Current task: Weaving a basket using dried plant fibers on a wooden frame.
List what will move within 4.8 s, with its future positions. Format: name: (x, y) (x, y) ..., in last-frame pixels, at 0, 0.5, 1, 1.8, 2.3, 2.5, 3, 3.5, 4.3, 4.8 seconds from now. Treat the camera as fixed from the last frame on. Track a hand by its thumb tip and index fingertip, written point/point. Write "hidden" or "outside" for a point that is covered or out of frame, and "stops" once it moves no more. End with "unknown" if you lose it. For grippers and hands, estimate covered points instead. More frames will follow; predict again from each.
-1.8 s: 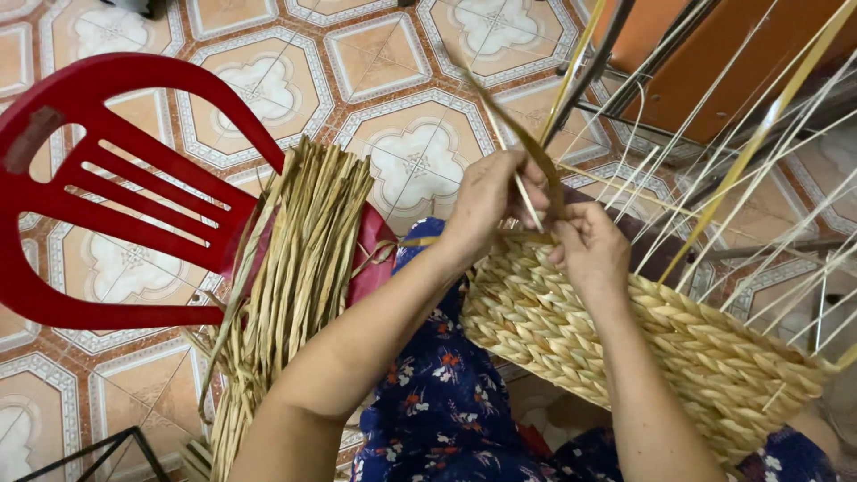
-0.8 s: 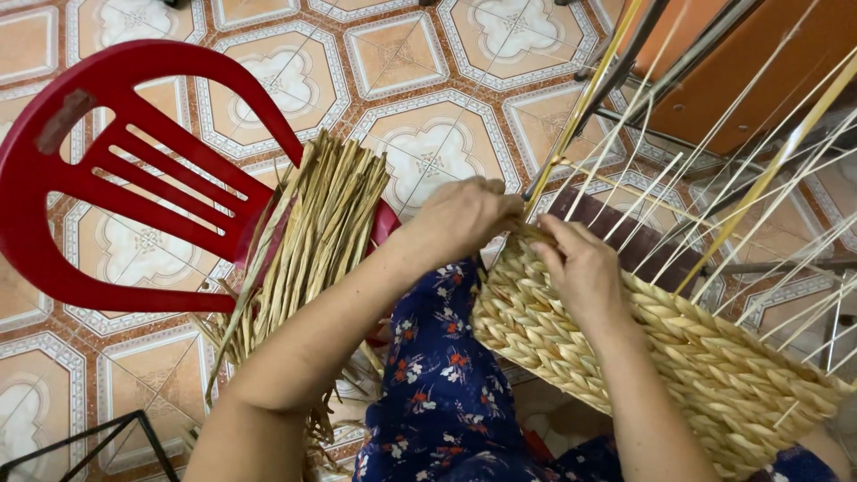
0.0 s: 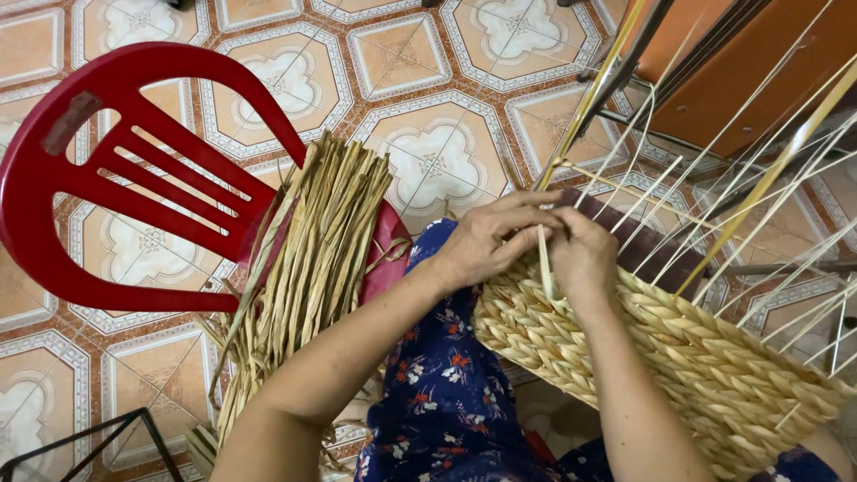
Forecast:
tapered dried fiber strand: (545, 261) (522, 230) (511, 214) (632, 149) (474, 200) (447, 177) (449, 163) (461, 174) (478, 202) (555, 245)
tan dried fiber strand: hidden hidden (493, 234) (494, 254) (487, 253) (487, 253) (487, 225) (530, 233) (580, 236) (569, 305)
left hand: (551, 228)/(550, 219) (517, 238)/(512, 209) (506, 218)/(501, 202) (518, 192)/(531, 202) (460, 172)/(472, 184) (468, 212)/(455, 213) (523, 238)/(513, 236) (517, 226)/(522, 223) (524, 216)/(532, 226) (528, 245)/(541, 215)
right hand: (553, 228)/(545, 226) (560, 224)/(562, 218) (526, 232)/(528, 224) (536, 220)/(532, 222) (535, 208)/(528, 195) (512, 207)/(514, 201) (515, 199)/(512, 201) (554, 194)/(550, 181) (556, 231)/(562, 232) (545, 277)/(548, 275)

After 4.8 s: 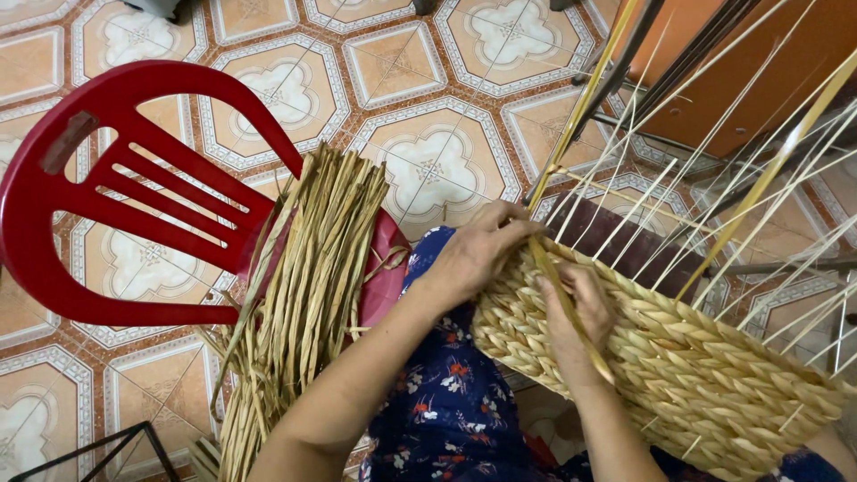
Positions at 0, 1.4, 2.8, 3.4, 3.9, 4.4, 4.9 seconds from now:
partly woven basket on frame: (649, 348) (656, 359) stops
tapered dried fiber strand: (552, 246) (617, 222) (591, 178) (593, 186) (617, 272) (572, 247) (573, 230)
left hand: (524, 246)/(536, 217) (550, 231)/(548, 242) (554, 230)/(542, 239) (555, 227)/(544, 242) (551, 216)/(556, 226) (553, 235)/(555, 237) (559, 226)/(561, 227)
right hand: (543, 278)/(546, 276) (570, 258)/(575, 244) (562, 241)/(561, 242) (566, 241)/(567, 233) (598, 263)/(591, 267) (580, 250)/(579, 242) (565, 250)/(566, 244)

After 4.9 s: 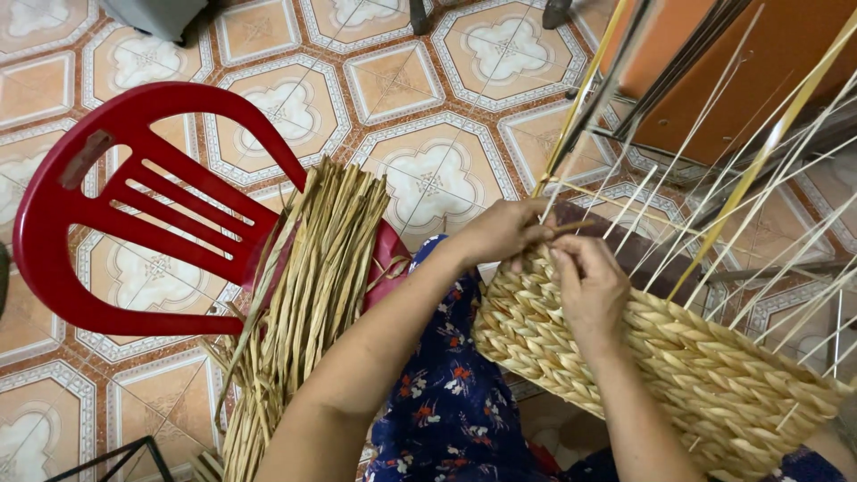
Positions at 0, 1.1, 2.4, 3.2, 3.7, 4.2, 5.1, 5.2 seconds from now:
partly woven basket on frame: (649, 359) (637, 346) (598, 336) (621, 357) (637, 366) (636, 361) (643, 365) (642, 364)
tapered dried fiber strand: (565, 229) (561, 260) (561, 260) (561, 260) (561, 260) hidden hidden hidden
long dried fiber strand: hidden hidden (287, 204) (692, 402) (690, 372) (688, 343) (694, 351) (682, 340)
left hand: (553, 226)/(555, 227) (517, 227)/(527, 236) (276, 240)/(272, 242) (552, 353)/(551, 338) (544, 256)/(539, 245) (537, 262)/(531, 259) (554, 247)/(550, 237) (557, 244)/(556, 236)
right hand: (560, 249)/(561, 243) (726, 323)/(731, 319) (713, 352)/(722, 340) (837, 394)/(815, 402) unknown

